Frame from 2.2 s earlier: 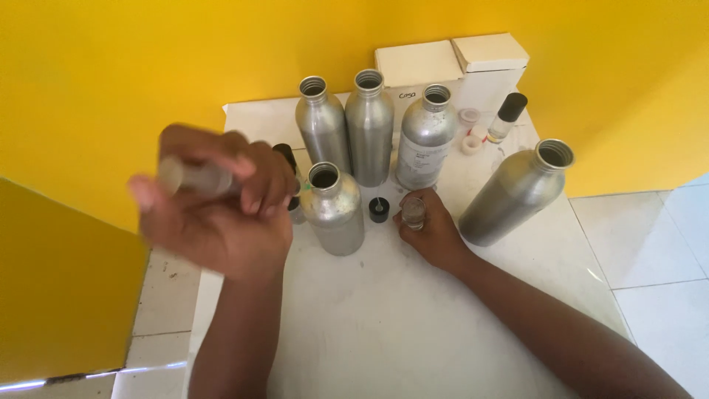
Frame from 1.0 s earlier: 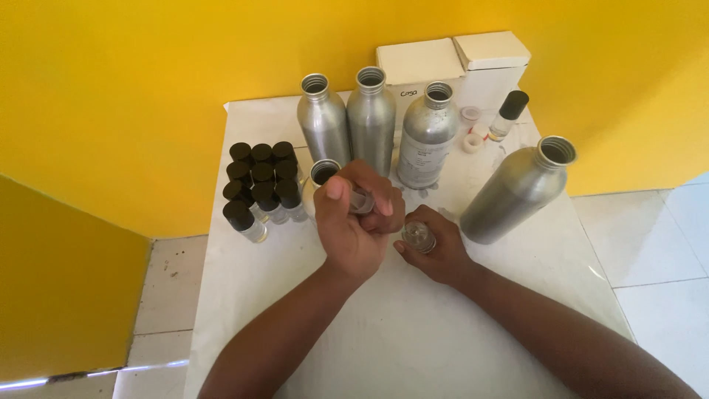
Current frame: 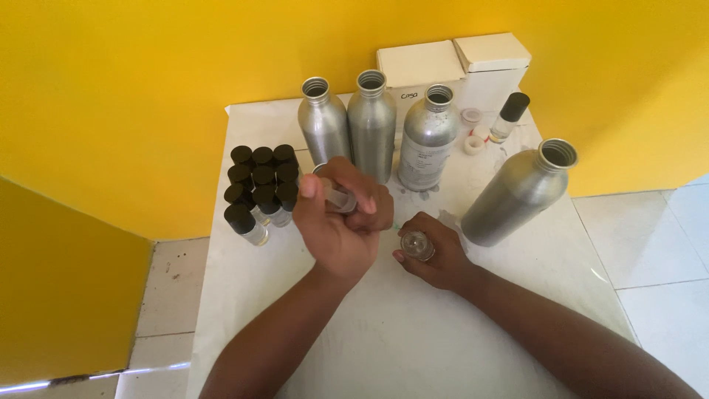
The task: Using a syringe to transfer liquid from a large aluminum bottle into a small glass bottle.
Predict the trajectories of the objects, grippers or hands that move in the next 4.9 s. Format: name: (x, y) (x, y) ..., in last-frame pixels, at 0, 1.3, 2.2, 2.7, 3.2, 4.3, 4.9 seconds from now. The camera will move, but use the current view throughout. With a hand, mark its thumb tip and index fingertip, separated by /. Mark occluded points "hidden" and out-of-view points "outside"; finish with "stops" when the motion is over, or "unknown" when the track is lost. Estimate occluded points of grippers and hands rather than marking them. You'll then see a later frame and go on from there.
clear plastic syringe: (347, 202) (357, 201) (368, 204) (367, 204) (249, 195) (314, 139) (308, 130)
small clear glass bottle: (417, 246) (417, 247) (416, 248) (415, 248) (413, 242) (409, 239) (417, 211)
left hand: (299, 175)/(365, 211) (321, 166)/(374, 210) (344, 167)/(385, 213) (344, 167)/(382, 209) (230, 205)/(216, 168) (301, 111)/(335, 124) (286, 102)/(319, 103)
right hand: (396, 248)/(403, 234) (396, 251)/(403, 237) (395, 253)/(406, 240) (395, 254)/(404, 237) (394, 251)/(398, 234) (390, 244)/(394, 231) (401, 220)/(406, 210)

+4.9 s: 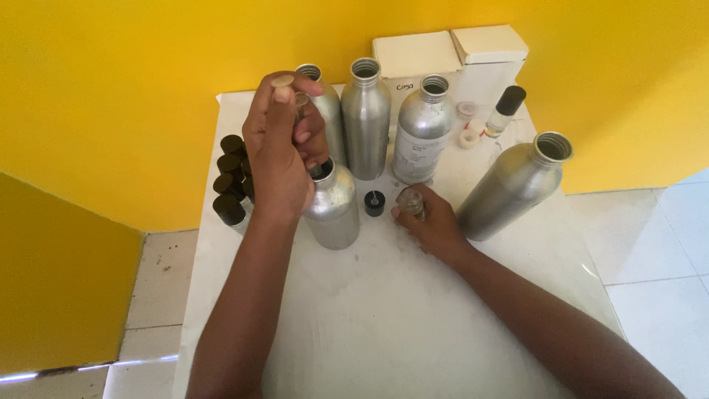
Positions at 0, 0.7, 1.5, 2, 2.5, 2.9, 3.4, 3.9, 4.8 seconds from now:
clear plastic syringe: (301, 115) (291, 120) (298, 119) (295, 119) (238, 153) (219, 171) (266, 231) (348, 188) (353, 192)
small clear glass bottle: (411, 204) (405, 209) (406, 208) (407, 207) (406, 210) (406, 209) (408, 209) (406, 225) (403, 232)
left hand: (279, 86)/(312, 89) (263, 93)/(297, 73) (269, 98)/(300, 68) (268, 98)/(301, 73) (167, 156)/(249, 113) (147, 180)/(226, 139) (183, 242)/(304, 246) (315, 160)/(371, 200) (312, 157)/(380, 193)
right hand: (395, 212)/(400, 203) (391, 219)/(394, 209) (392, 218)/(395, 209) (393, 220)/(396, 210) (392, 221)/(393, 211) (393, 220)/(395, 207) (390, 221)/(394, 190) (384, 238)/(390, 205) (383, 245)/(389, 217)

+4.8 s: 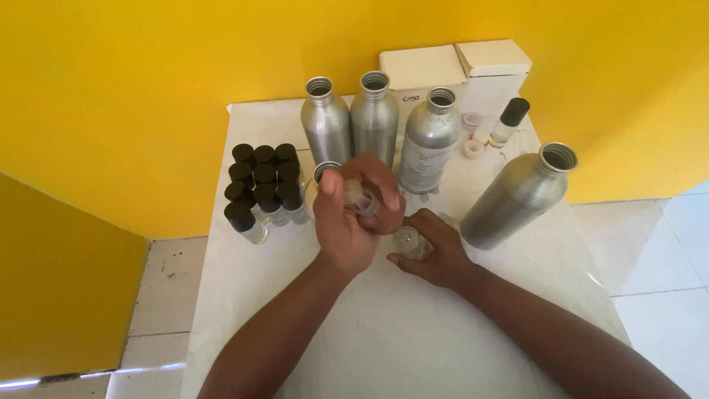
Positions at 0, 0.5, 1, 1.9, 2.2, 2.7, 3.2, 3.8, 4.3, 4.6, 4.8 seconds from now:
clear plastic syringe: (367, 204) (384, 211) (374, 201) (339, 192) (265, 223) (236, 203) (318, 146) (334, 152) (331, 147) (321, 145) (323, 149)
left hand: (326, 168)/(393, 204) (366, 170)/(418, 209) (355, 163)/(401, 201) (308, 202)/(348, 177) (263, 219)/(234, 202) (243, 195)/(197, 187) (312, 115)/(309, 110) (330, 115)/(357, 131) (323, 115)/(348, 126) (311, 112)/(342, 124) (317, 119)/(345, 139)

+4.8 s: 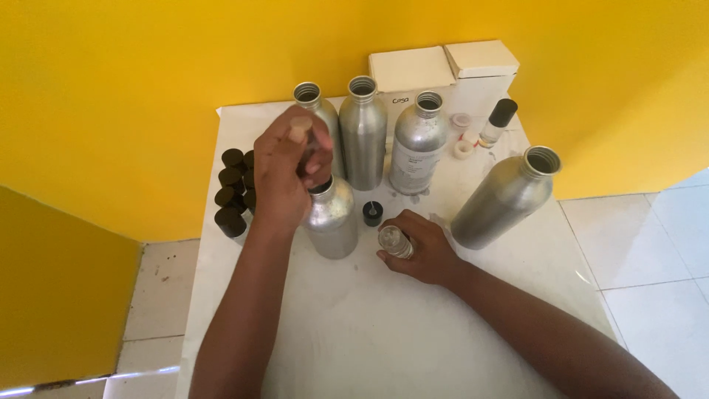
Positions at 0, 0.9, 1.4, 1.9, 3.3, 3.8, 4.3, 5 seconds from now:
clear plastic syringe: (308, 153) (309, 148) (306, 144) (302, 144) (293, 141) (221, 188) (213, 202) (311, 214)
small clear glass bottle: (395, 242) (393, 234) (390, 233) (391, 234) (391, 233) (393, 233) (394, 232) (406, 231)
left hand: (301, 123)/(330, 142) (302, 120)/(326, 126) (290, 113)/(319, 104) (286, 113)/(317, 123) (268, 113)/(305, 98) (151, 189)/(231, 178) (129, 213)/(203, 193) (262, 194)/(327, 225)
right hand: (380, 251)/(381, 231) (380, 244)/(381, 223) (378, 245)/(379, 222) (378, 245)/(379, 223) (379, 244)/(381, 224) (383, 249)/(383, 225) (382, 247)/(383, 222) (384, 241)/(387, 210)

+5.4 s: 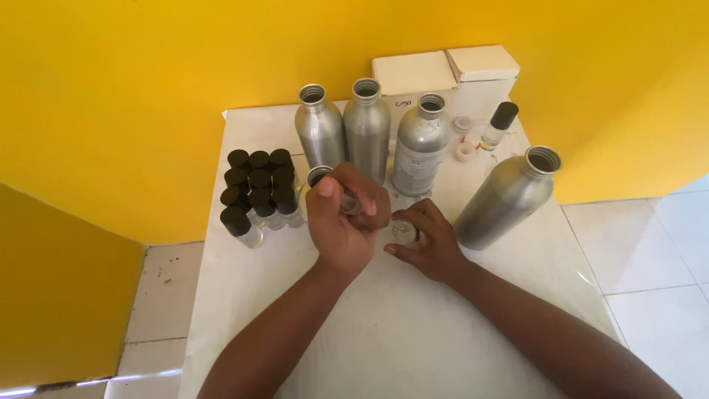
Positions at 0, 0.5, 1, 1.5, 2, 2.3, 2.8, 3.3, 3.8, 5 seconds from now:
clear plastic syringe: (350, 204) (358, 215) (395, 245) (366, 214) (241, 183) (206, 186) (291, 152) (314, 142) (305, 136) (303, 135)
small clear glass bottle: (407, 234) (404, 236) (406, 238) (407, 240) (413, 217) (410, 220) stops
left hand: (321, 176)/(367, 212) (329, 183)/(377, 223) (382, 222)/(416, 255) (339, 189)/(387, 215) (212, 204)/(185, 156) (152, 222)/(174, 171) (259, 125)/(287, 117) (300, 110)/(329, 114) (284, 113)/(315, 98) (283, 121)/(307, 96)
right hand: (387, 246)/(393, 216) (384, 250)/(391, 220) (383, 249)/(393, 230) (385, 251)/(390, 219) (400, 231)/(404, 211) (393, 237)/(401, 233) stops

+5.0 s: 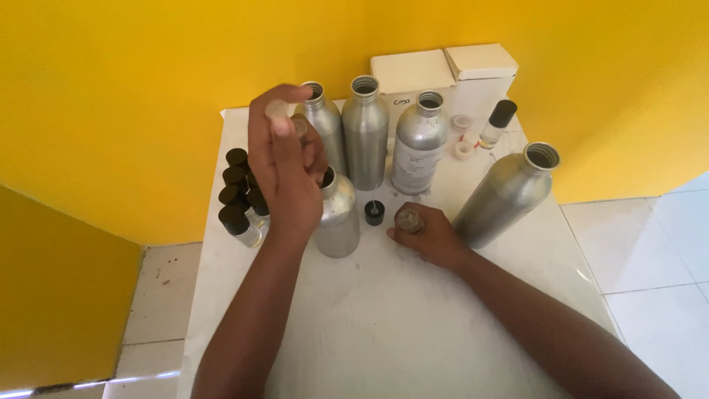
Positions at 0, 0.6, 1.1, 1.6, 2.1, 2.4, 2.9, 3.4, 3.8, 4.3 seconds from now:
clear plastic syringe: (299, 132) (264, 236) (354, 202) (360, 198) (362, 200) (371, 206) (379, 213) (379, 214) (375, 211) (285, 206)
small clear glass bottle: (410, 221) (409, 226) (410, 231) stops
left hand: (279, 118)/(303, 93) (207, 230)/(297, 255) (325, 171)/(372, 214) (330, 167)/(376, 210) (334, 169)/(375, 208) (347, 173)/(387, 214) (362, 180)/(395, 221) (359, 176)/(394, 219) (356, 179)/(393, 219) (277, 223)/(278, 183)

